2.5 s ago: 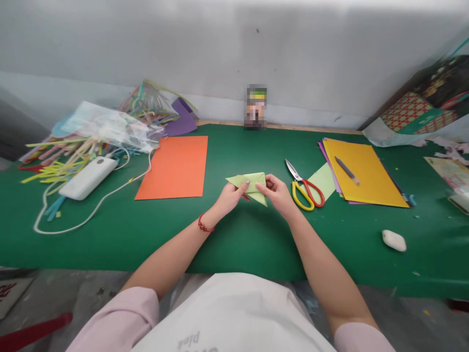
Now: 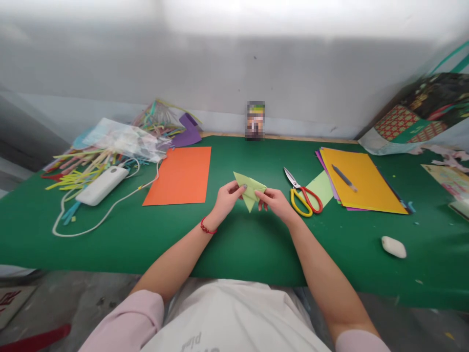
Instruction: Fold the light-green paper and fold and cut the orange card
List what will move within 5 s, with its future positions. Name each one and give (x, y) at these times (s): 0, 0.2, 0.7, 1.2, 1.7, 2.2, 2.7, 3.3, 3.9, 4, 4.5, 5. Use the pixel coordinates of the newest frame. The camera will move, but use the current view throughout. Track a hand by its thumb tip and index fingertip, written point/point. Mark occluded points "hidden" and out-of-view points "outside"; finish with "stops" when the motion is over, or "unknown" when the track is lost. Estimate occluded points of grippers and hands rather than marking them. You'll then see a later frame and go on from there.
left hand: (248, 185)/(249, 186) (250, 186)/(248, 189) (244, 181)/(247, 189) (248, 192)/(255, 193) (252, 192)/(250, 187) (253, 199)/(251, 201) (248, 191)/(248, 187) (248, 194)/(252, 190) (251, 189)/(247, 188) (250, 188)/(245, 189) (246, 185)/(238, 188) (247, 184)/(245, 191)
right hand: (253, 192)/(254, 198) (251, 195)/(253, 197) (250, 196)/(254, 198) (267, 180)/(259, 174) (258, 186)/(255, 178) (257, 187)/(257, 183) (255, 192)/(256, 193) (252, 194)/(251, 190) (250, 195)/(251, 192) (249, 195)/(250, 191) (245, 196)/(248, 193) (244, 200)/(250, 198)

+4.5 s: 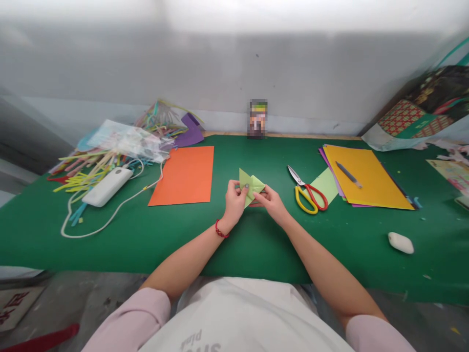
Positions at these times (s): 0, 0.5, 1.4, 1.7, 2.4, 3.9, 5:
folded light-green paper: (251, 186) (251, 194) (249, 201) (249, 199) (252, 197) (257, 189) (255, 188)
left hand: (251, 184)/(243, 187) (252, 183)/(249, 190) (249, 183)/(245, 198) (249, 184)/(247, 197) (251, 184)/(246, 197) (258, 186)/(259, 194) (252, 189)/(254, 192)
right hand: (250, 195)/(253, 191) (250, 199)/(254, 197) (251, 191)/(252, 201) (250, 193)/(252, 201) (249, 195)/(256, 201) (256, 191)/(263, 194) (261, 189)/(261, 190)

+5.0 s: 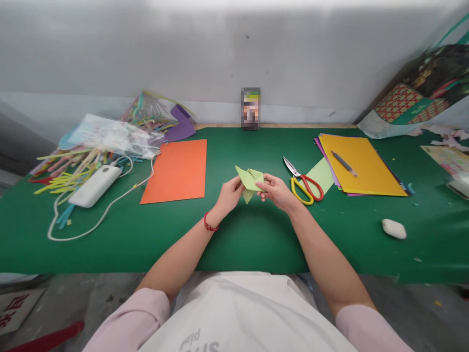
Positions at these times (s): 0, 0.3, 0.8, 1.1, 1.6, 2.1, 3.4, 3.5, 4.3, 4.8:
left hand: (247, 182)/(249, 185) (244, 181)/(246, 181) (243, 183)/(251, 182) (241, 184)/(248, 180) (237, 189)/(241, 189) (252, 185)/(249, 193) (247, 176)/(244, 189) (246, 177)/(241, 189) (250, 182)/(248, 182) (247, 182)/(246, 182)

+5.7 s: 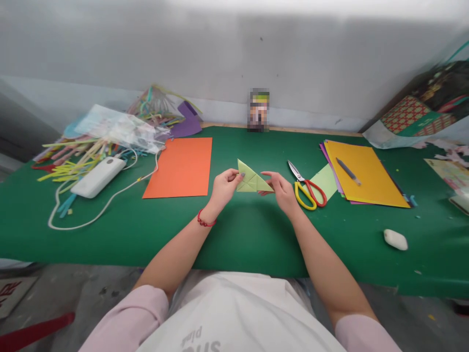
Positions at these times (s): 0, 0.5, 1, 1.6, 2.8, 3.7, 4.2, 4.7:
folded light-green paper: (251, 180) (252, 183) (252, 189) (251, 191) (258, 177) (255, 180) (252, 177) (256, 179)
left hand: (247, 174)/(243, 178) (252, 181)/(249, 182) (256, 187)/(254, 186) (257, 193)/(253, 192) (257, 187)/(256, 181) (249, 185)/(250, 186) (246, 178)/(248, 182) (252, 179)/(252, 182)
right hand: (271, 175)/(260, 176) (255, 189)/(260, 193) (266, 196)/(262, 191) (252, 198)/(258, 198) (255, 185)/(259, 185) (253, 187)/(257, 185) (254, 186)/(259, 189) (252, 187)/(261, 190)

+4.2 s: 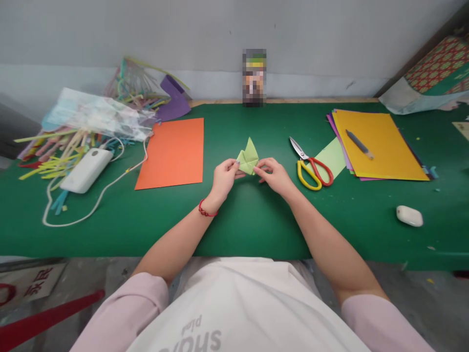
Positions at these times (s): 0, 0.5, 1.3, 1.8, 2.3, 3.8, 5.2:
folded light-green paper: (248, 159) (252, 161) (251, 157) (256, 158) (253, 157) (253, 173) (251, 169)
left hand: (241, 161)/(243, 164) (247, 161)/(248, 164) (245, 158)/(247, 160) (250, 162)/(253, 163) (247, 159)/(249, 163) (256, 167)/(254, 182) (257, 167)/(250, 182)
right hand: (249, 169)/(256, 172) (247, 170)/(259, 173) (253, 168)/(261, 154) (253, 168)/(260, 167) (256, 165)/(259, 170) (260, 174)/(260, 176) (250, 180)/(261, 178)

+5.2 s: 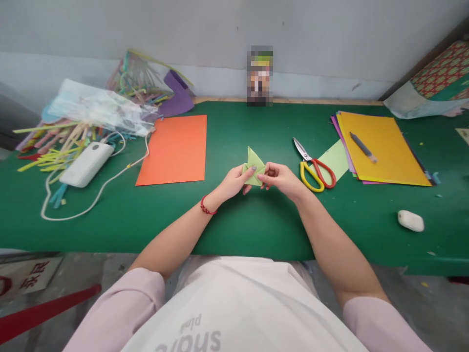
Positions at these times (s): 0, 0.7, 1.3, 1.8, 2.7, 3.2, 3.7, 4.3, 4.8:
folded light-green paper: (254, 168) (254, 169) (255, 171) (253, 169) (258, 178) (250, 164) (253, 162) (257, 164) (255, 166)
left hand: (260, 166)/(252, 181) (256, 161)/(256, 179) (260, 168)/(254, 183) (257, 168)/(249, 183) (262, 171)/(261, 194) (255, 158)/(252, 176) (257, 163)/(250, 177) (252, 166)/(253, 168) (249, 157)/(251, 159)
right hand: (253, 179)/(264, 178) (259, 169)/(259, 175) (259, 177)/(261, 179) (253, 176)/(261, 178) (261, 182)/(255, 180) (253, 172)/(258, 176) (252, 172)/(258, 173) (260, 168)/(259, 162) (261, 172)/(264, 174)

